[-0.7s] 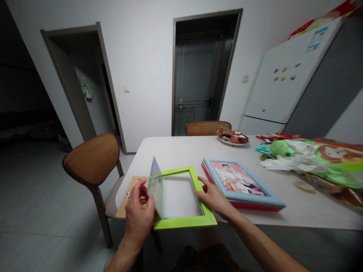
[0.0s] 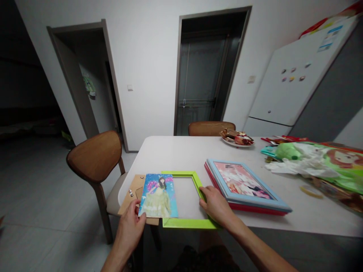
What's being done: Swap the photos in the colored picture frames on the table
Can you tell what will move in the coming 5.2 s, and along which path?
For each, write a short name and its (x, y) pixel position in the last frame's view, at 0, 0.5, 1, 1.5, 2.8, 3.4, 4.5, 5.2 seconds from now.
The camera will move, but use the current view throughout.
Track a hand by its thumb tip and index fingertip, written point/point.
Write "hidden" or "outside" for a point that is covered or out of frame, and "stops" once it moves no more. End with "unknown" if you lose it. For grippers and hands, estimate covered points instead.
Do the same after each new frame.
brown backing board with stand: (136, 196) (136, 196) (136, 196) (136, 196) (142, 194) (152, 191) (181, 195) (180, 195)
photo of a woman in a yellow dress: (159, 196) (159, 194) (165, 181) (187, 193) (182, 194) (187, 192) hidden hidden
left hand: (144, 212)/(143, 203) (161, 217)/(163, 197) (161, 188)/(161, 183) (174, 211)/(172, 196) (146, 225)/(148, 200) (145, 213)/(145, 195) (185, 230)/(181, 213) (178, 233)/(176, 220)
right hand: (202, 197)/(199, 189) (173, 194)/(171, 179) (177, 185)/(173, 181) (197, 187)/(190, 180) (177, 192)/(176, 186) (166, 210)/(158, 193) (195, 212)/(187, 202) (197, 197)/(191, 189)

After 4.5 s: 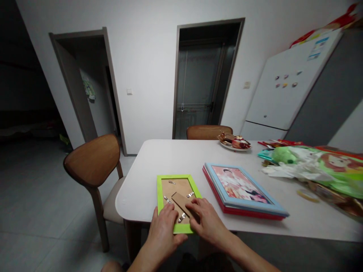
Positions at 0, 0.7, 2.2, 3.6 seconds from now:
left hand: (182, 236)/(179, 218) (175, 239)/(174, 225) (175, 237)/(173, 225) (177, 242)/(175, 230)
right hand: (193, 216)/(185, 207) (195, 201)/(189, 193) (174, 205)/(167, 204) (174, 181)/(176, 182)

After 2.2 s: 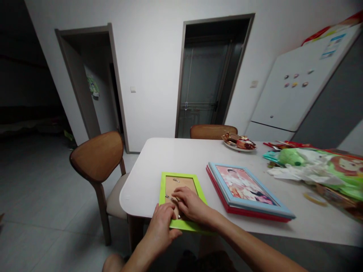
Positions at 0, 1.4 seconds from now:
right hand: (178, 202)/(171, 201) (177, 179)/(179, 180)

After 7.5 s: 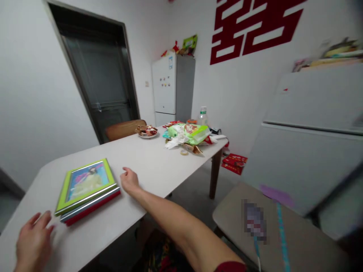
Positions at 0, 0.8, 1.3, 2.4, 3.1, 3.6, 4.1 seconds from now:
lime green picture frame: (86, 183) (86, 183) (86, 183) (89, 192) (113, 241) (110, 251) (111, 222)
brown backing board with stand: hidden hidden hidden hidden (100, 248) (103, 252) (106, 223)
photo of a woman in a yellow dress: (87, 182) (87, 182) (87, 182) (87, 192) hidden hidden hidden
left hand: (47, 215)/(38, 213) (46, 206)/(36, 176) (32, 181)/(60, 199) (77, 208)/(85, 210) outside outside/(129, 262) (125, 247)/(131, 228)
right hand: (122, 174)/(121, 168) (58, 198)/(68, 166) (83, 162)/(82, 188) (87, 219)/(86, 210) (129, 201)/(121, 193) (124, 230)/(127, 204) (128, 208)/(124, 200)

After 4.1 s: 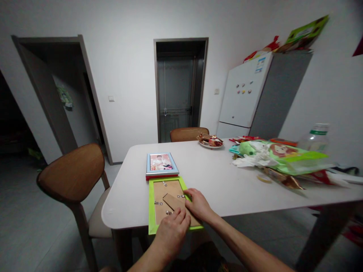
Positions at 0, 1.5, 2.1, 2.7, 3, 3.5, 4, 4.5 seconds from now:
brown backing board with stand: (171, 201) (170, 200) (169, 203) (169, 201) (169, 197) (130, 205) (126, 207) (124, 209)
photo of a woman in a yellow dress: hidden hidden hidden hidden hidden (171, 201) (174, 200) (166, 193)
left hand: (185, 228)/(192, 217) (166, 235)/(163, 212) (166, 235)/(163, 222) (165, 235)/(163, 223) (162, 220)/(158, 204) (119, 211)/(116, 201) (145, 214)/(144, 200) (178, 210)/(184, 195)
right hand: (188, 200)/(184, 192) (157, 199)/(157, 200) (164, 186)/(164, 185) (171, 209)/(171, 202) (174, 201)/(174, 198) (184, 197)/(184, 188) (189, 195)/(189, 181) (180, 189)/(183, 174)

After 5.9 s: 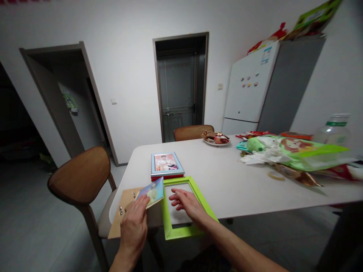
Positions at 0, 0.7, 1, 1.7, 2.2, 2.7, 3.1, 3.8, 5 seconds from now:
lime green picture frame: (186, 206) (186, 206) (186, 206) (186, 206) (186, 206) (186, 206) (186, 206) (186, 206) (179, 203)
brown backing board with stand: (128, 210) (128, 210) (128, 210) (128, 210) (128, 210) (128, 210) (128, 210) (142, 203) (177, 202)
photo of a woman in a yellow dress: (150, 193) (155, 190) (162, 190) (187, 202) (182, 201) (179, 203) (179, 202) (180, 200) hidden
left hand: (142, 211)/(149, 199) (141, 202)/(143, 193) (152, 202)/(151, 195) (178, 229)/(174, 208) (178, 239)/(179, 218) (180, 243)/(180, 216) (168, 245)/(167, 215) (138, 227)/(137, 210) (179, 234)/(177, 216)
right hand: (175, 192)/(170, 191) (159, 200)/(156, 206) (179, 189)/(177, 187) (191, 190)/(183, 183) (187, 187)/(181, 185) (183, 188)/(186, 187) (166, 201)/(164, 197) (158, 222)/(150, 208) (189, 198)/(192, 201)

